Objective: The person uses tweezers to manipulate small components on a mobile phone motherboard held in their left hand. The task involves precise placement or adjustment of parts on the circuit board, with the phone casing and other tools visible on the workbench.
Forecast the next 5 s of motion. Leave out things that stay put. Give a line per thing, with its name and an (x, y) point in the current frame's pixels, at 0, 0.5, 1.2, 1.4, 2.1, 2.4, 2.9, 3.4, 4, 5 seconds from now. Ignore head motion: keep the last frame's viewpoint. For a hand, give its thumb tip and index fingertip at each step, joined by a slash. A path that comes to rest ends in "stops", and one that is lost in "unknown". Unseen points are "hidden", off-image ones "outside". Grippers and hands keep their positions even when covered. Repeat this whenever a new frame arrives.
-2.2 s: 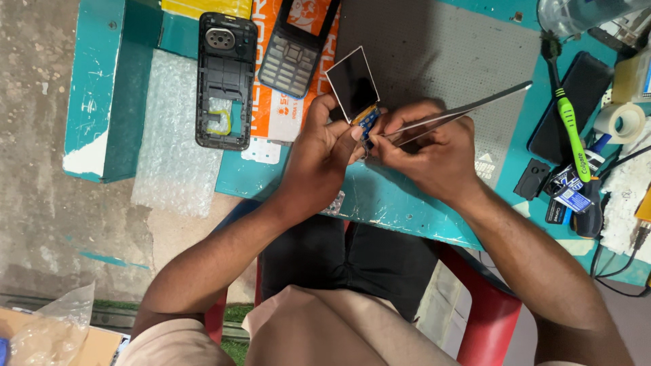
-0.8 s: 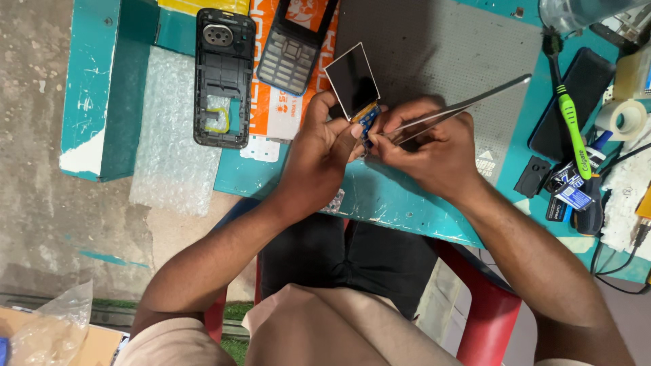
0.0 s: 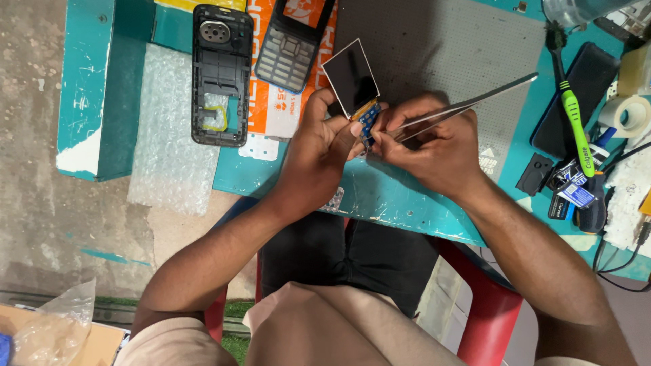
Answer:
long metal tweezers: (458, 106) (463, 100) (475, 98) (473, 99) (475, 103) (473, 105) (471, 104) (471, 106) (470, 101) (469, 94)
right hand: (377, 138)/(389, 128) (380, 136)/(391, 126) (398, 125)/(417, 102) (395, 126)/(414, 105) (391, 124)/(410, 106) (391, 123)/(409, 107) (390, 123)/(408, 107) (390, 123)/(408, 109) (391, 121)/(406, 106) (388, 120)/(402, 105)

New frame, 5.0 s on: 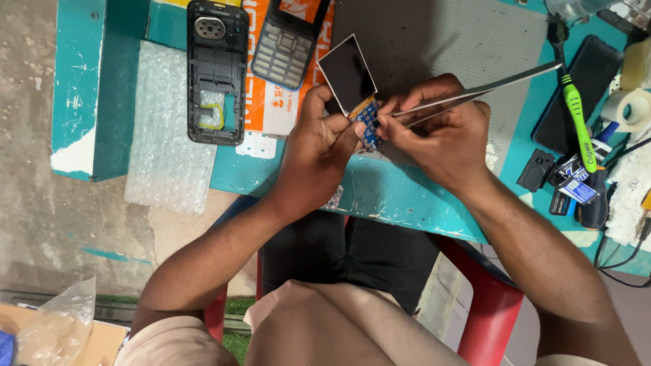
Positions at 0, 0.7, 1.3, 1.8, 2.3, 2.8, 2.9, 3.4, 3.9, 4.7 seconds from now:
long metal tweezers: (471, 93) (467, 93) (466, 94) (466, 94) (467, 94) (467, 95) (468, 95) (466, 92) (458, 99) (458, 101)

